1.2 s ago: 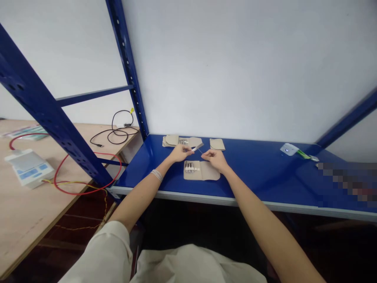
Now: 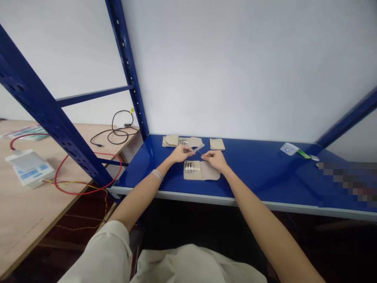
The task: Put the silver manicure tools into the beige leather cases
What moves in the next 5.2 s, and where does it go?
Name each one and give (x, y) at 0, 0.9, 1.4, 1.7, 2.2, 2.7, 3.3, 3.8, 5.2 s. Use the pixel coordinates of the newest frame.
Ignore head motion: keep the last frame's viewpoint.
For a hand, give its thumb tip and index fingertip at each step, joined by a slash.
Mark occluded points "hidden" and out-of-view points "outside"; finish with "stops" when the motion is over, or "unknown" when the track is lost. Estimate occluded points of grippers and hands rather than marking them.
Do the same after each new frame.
flat silver nail file: (198, 149) (197, 148) (197, 149) (195, 149) (195, 149) (196, 149) (193, 149) (192, 156) (194, 158)
left hand: (195, 154)/(194, 155) (196, 153)/(194, 155) (194, 153)/(193, 154) (193, 152)/(192, 154) (195, 152)/(193, 154) (193, 149)/(192, 153) (194, 149)/(192, 153) (188, 155)/(189, 153) (188, 157)/(188, 157)

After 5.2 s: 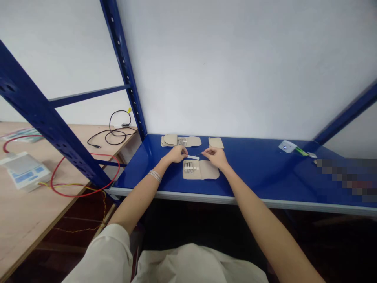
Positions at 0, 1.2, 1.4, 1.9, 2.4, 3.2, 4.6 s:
left hand: (187, 156)/(187, 156) (189, 156)/(189, 155) (192, 154)/(191, 151) (192, 149)/(191, 146) (193, 148)/(190, 146) (195, 149)/(193, 151) (195, 154)/(192, 157)

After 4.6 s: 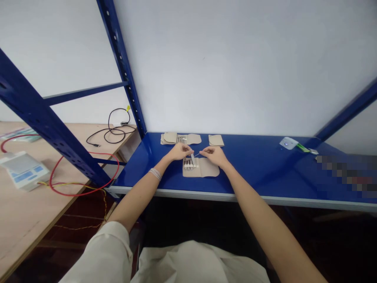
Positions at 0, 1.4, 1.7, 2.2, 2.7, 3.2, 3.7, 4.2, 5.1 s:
right hand: (199, 152)/(202, 154) (200, 153)/(204, 157) (200, 153)/(204, 157) (201, 156)/(203, 159) (201, 158)/(203, 161) (200, 156)/(203, 159) (201, 152)/(204, 156) (200, 156)/(204, 160) (201, 158)/(205, 161)

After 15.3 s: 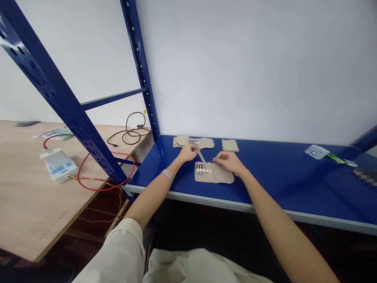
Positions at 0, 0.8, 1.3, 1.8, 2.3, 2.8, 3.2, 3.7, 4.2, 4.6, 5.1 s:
left hand: (197, 151)/(200, 152) (200, 155)/(200, 153) (199, 155)/(199, 153) (198, 153)/(197, 150) (204, 154)/(204, 152) (206, 154)/(207, 151) (206, 154)/(209, 150) (208, 153)/(211, 151) (206, 153)/(209, 151) (204, 156)/(206, 155) (204, 156)/(205, 155)

